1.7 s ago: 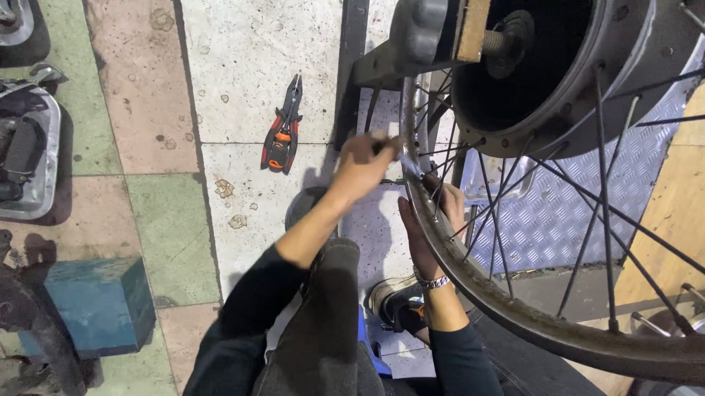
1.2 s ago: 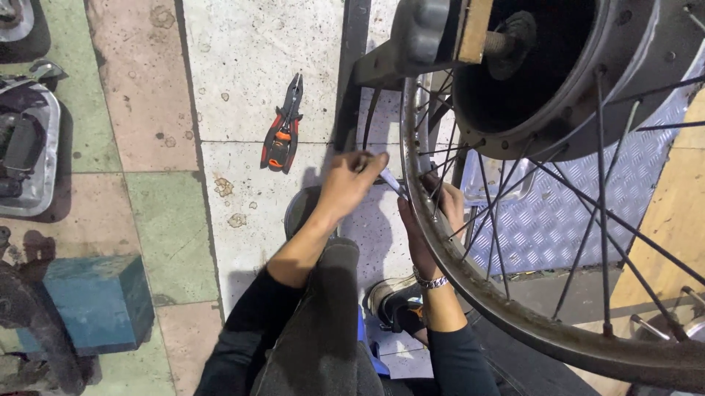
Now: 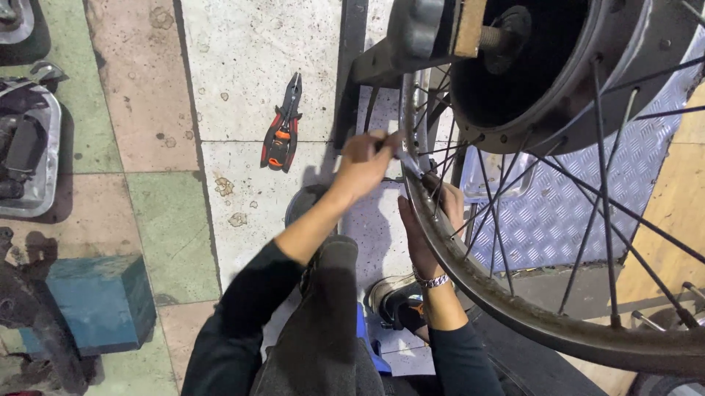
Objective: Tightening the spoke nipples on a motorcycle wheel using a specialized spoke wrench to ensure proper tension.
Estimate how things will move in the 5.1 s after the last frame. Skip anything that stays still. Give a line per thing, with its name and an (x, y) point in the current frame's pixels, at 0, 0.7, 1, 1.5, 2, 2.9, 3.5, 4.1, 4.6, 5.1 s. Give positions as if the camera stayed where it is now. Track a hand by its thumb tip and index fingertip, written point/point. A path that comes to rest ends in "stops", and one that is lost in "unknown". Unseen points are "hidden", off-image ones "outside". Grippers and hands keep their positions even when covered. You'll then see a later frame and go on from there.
small silver spoke wrench: (407, 161) (383, 215) (462, 195) (444, 193) (440, 193) (445, 193) (444, 170) (422, 162) (450, 185) (433, 188)
left hand: (397, 148)/(398, 162) (382, 222)/(382, 220) (393, 197)/(394, 185) (413, 197)/(416, 182) (409, 195)/(412, 181) (397, 193)/(402, 179) (403, 182)/(412, 168) (397, 175)/(397, 166) (419, 192)/(418, 188) (425, 186)/(421, 185)
right hand: (402, 193)/(430, 177) (388, 214)/(382, 206) (458, 201)/(460, 196) (452, 183)/(444, 185) (450, 192)/(432, 192) (454, 196)/(451, 183) (456, 165)/(453, 157) (436, 158)/(425, 135) (465, 170)/(451, 158) (452, 164)/(437, 160)

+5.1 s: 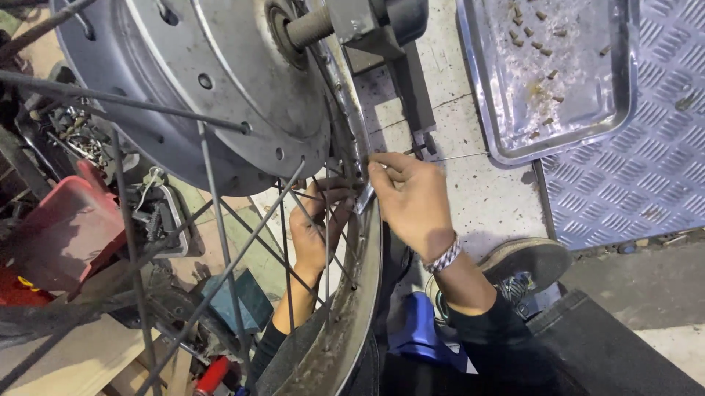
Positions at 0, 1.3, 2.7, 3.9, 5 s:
small silver spoke wrench: (366, 195) (371, 188) (380, 183) (384, 185) (378, 183)
left hand: (354, 197)/(351, 196) (344, 199)/(345, 200) (353, 193)/(345, 197) (345, 188)/(339, 189) (347, 193)/(339, 193)
right hand: (377, 163)/(372, 159) (381, 174)/(375, 159) (389, 171)/(386, 155) (392, 177)/(392, 164) (374, 184)/(379, 168)

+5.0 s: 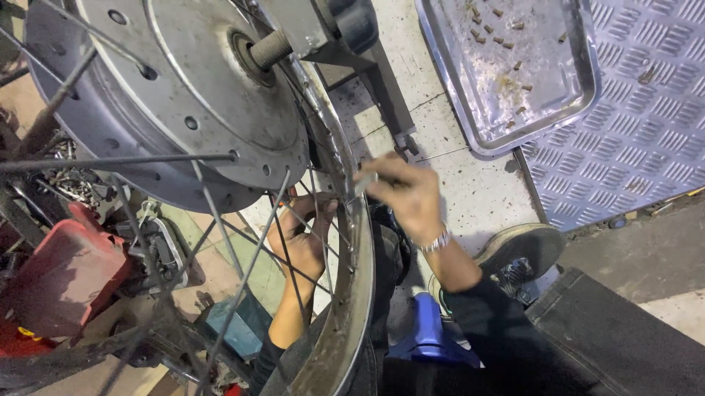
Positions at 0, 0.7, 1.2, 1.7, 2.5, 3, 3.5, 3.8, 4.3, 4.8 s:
small silver spoke wrench: (362, 185) (364, 176) (358, 177) (375, 194) (356, 176) (373, 204) (358, 177) (354, 177) (349, 179) (369, 197)
right hand: (359, 185)/(361, 170) (374, 160)/(373, 150) (365, 165)/(366, 148) (382, 204)/(393, 189) (362, 166)/(361, 152) (374, 213)/(377, 199) (368, 156)/(370, 152) (358, 152)/(361, 150) (359, 155)/(356, 151) (380, 206)/(380, 201)

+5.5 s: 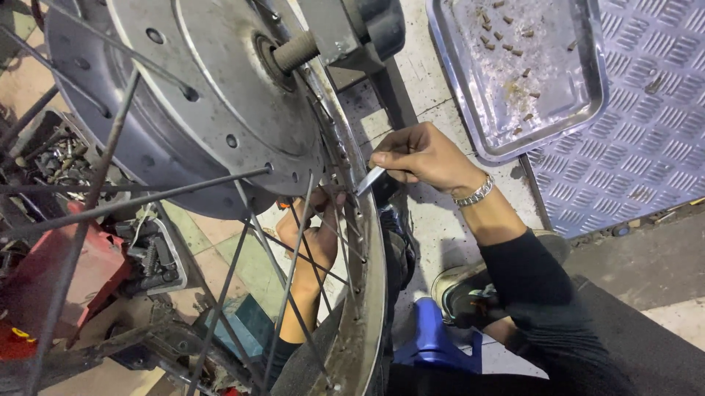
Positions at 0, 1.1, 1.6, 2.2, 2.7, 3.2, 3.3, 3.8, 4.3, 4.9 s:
small silver spoke wrench: (370, 179) (364, 192) (369, 177) (360, 171) (372, 181) (359, 167) (358, 167) (351, 165) (363, 189) (361, 167)
left hand: (339, 190)/(330, 196) (334, 184)/(325, 183) (334, 187)/(325, 188) (333, 186)/(323, 187) (330, 185)/(323, 181) (334, 188)/(325, 187) (334, 188)/(326, 188) (333, 182)/(325, 182) stops
right hand: (371, 157)/(376, 164) (370, 199)/(369, 195) (385, 162)/(383, 164) (368, 158)/(368, 155) (390, 169)/(387, 174) (360, 143)/(362, 155) (361, 143)/(364, 154) (346, 137)/(344, 145) (374, 197)/(366, 179) (370, 148)/(369, 153)

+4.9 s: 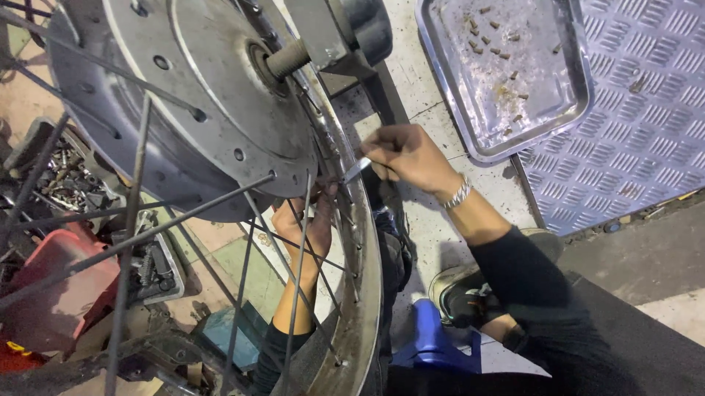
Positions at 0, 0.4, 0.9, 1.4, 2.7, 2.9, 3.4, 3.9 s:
small silver spoke wrench: (356, 169) (349, 166) (363, 189) (364, 194) (361, 164) (357, 165) (358, 189) (364, 178)
left hand: (328, 183)/(322, 183) (327, 183)/(320, 183) (329, 186)/(329, 180) (332, 190)/(336, 186) (333, 188)/(324, 190) stops
right hand: (365, 151)/(363, 156) (352, 142)/(346, 148) (367, 189)/(364, 190) (369, 198)/(370, 196) (370, 138)/(365, 147) (364, 138)/(358, 149) (365, 185)/(364, 184) (386, 167)/(382, 171)

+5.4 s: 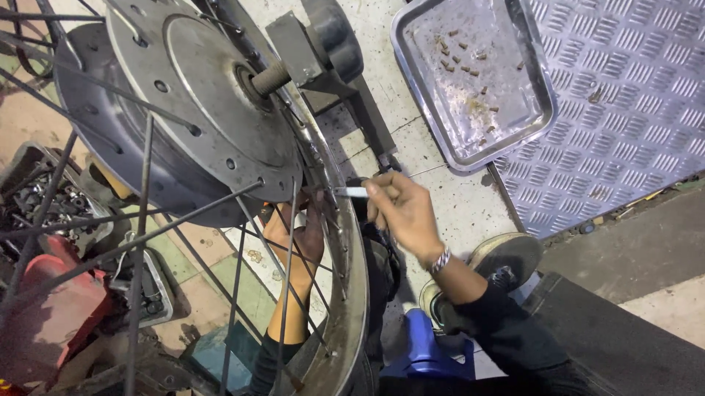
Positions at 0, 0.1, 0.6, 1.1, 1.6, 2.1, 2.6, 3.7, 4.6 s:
small silver spoke wrench: (350, 192) (348, 187) (333, 178) (344, 203) (347, 186) (339, 180) (341, 202) (330, 179) (350, 190)
right hand: (372, 184)/(368, 187) (367, 173)/(366, 179) (333, 152)/(330, 156) (357, 205)/(357, 203) (361, 170)/(361, 175) (340, 157)/(342, 162) (353, 210)/(352, 205) (328, 153)/(331, 154) (374, 184)/(371, 183)

